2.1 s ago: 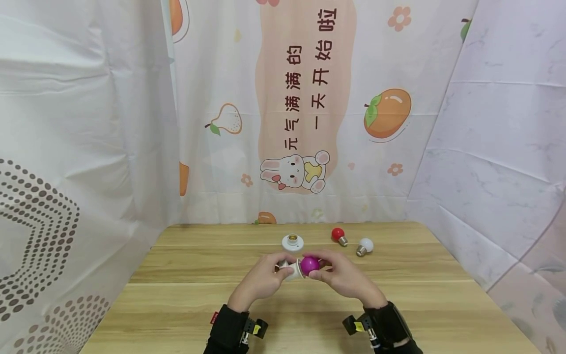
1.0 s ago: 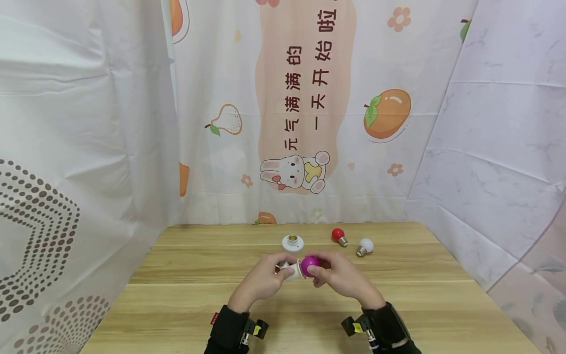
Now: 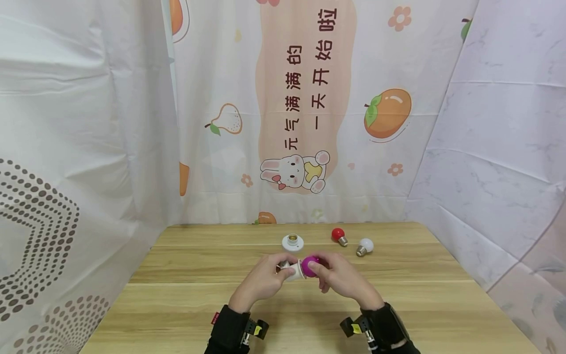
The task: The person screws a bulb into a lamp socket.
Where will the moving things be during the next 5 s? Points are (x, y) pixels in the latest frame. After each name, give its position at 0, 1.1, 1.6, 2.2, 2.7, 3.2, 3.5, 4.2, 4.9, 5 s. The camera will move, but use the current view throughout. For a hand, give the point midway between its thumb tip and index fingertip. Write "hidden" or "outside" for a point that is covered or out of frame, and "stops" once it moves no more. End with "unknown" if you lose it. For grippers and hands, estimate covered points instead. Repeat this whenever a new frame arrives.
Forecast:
purple light bulb: (310, 266) (311, 262) (306, 255) (305, 250) (304, 255) (304, 259) (311, 265) (323, 278) stops
white lamp socket: (293, 270) (295, 269) (295, 264) (297, 262) (299, 267) (302, 271) (308, 277) (321, 290) stops
left hand: (302, 270) (306, 272) (303, 265) (304, 261) (306, 267) (309, 272) (314, 278) (324, 294) stops
right hand: (311, 266) (312, 258) (310, 258) (306, 264) (306, 267) (307, 270) (312, 276) (326, 289) (326, 295) (327, 295)

